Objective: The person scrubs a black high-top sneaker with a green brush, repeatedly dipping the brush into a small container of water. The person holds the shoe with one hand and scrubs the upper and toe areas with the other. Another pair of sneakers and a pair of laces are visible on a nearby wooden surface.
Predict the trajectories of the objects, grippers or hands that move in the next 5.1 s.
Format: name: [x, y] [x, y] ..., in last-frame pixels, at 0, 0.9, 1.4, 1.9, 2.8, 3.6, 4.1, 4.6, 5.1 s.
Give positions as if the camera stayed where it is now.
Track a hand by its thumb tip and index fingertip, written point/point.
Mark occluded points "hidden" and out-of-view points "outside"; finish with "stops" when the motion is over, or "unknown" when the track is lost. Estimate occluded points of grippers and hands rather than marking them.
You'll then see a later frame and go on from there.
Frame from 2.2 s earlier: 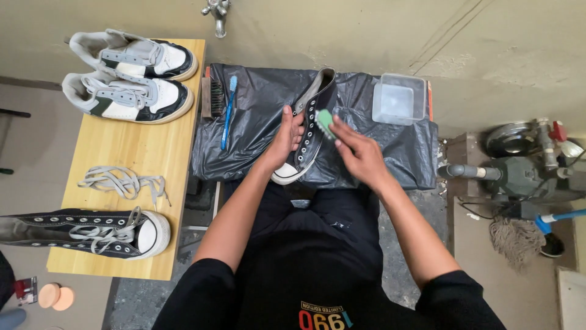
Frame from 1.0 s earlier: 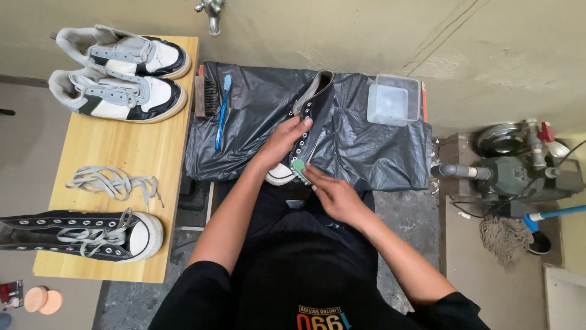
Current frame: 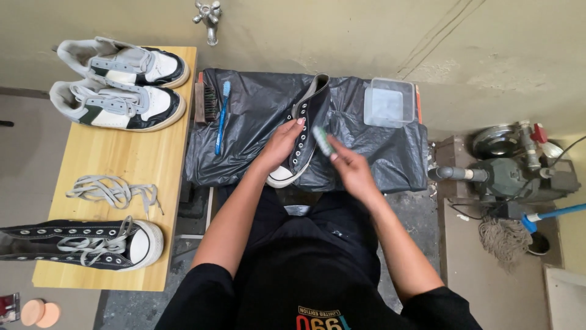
green scrub brush: [323, 141] [333, 124] [295, 165] [326, 111] [315, 124] [325, 112] [314, 143] [310, 130] [333, 113]
right hand: [334, 155]/[328, 138] [337, 142]/[332, 124] [306, 186]/[296, 165] [326, 138]/[324, 115] [321, 153]/[315, 127] [324, 141]/[321, 116] [328, 159]/[321, 139] [312, 163]/[309, 136] [338, 135]/[336, 112]

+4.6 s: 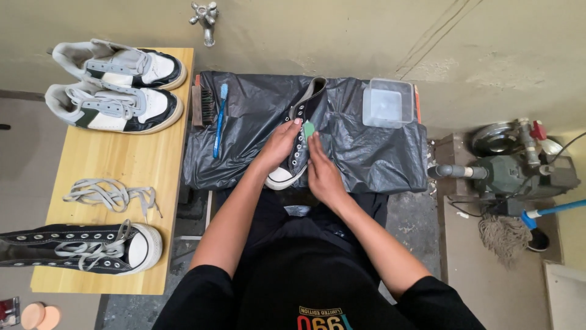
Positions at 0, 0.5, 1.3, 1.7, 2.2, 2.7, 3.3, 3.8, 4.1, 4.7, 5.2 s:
green scrub brush: [309, 131] [331, 114] [336, 116] [314, 130] [338, 116] [306, 146] [318, 119] [310, 162] [320, 122] [328, 125] [297, 164]
left hand: [299, 119]/[306, 123] [299, 121]/[306, 126] [301, 120]/[308, 125] [308, 126]/[310, 136] [305, 128]/[306, 138] [302, 124]/[307, 135] stops
right hand: [311, 164]/[308, 137] [337, 136]/[334, 113] [342, 138]/[338, 116] [318, 162]/[314, 136] [341, 138]/[341, 116] [314, 175]/[305, 152] [326, 149]/[317, 126] [325, 174]/[314, 156] [328, 148]/[320, 127] [336, 143]/[331, 126] [308, 187]/[297, 169]

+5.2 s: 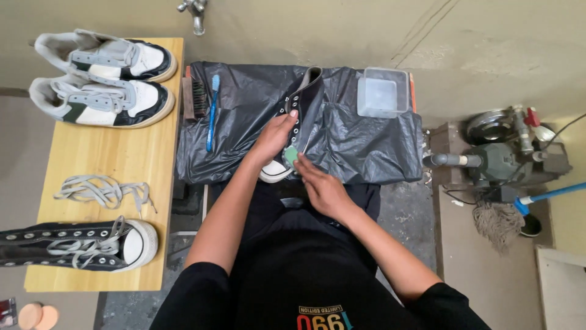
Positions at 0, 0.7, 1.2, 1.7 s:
green scrub brush: [291, 157] [301, 136] [321, 110] [287, 164]
left hand: [292, 115]/[299, 124] [294, 114]/[300, 123] [292, 115]/[299, 123] [293, 111]/[283, 129]
right hand: [304, 180]/[291, 162] [310, 160]/[301, 137] [328, 131]/[321, 111] [307, 183]/[290, 165]

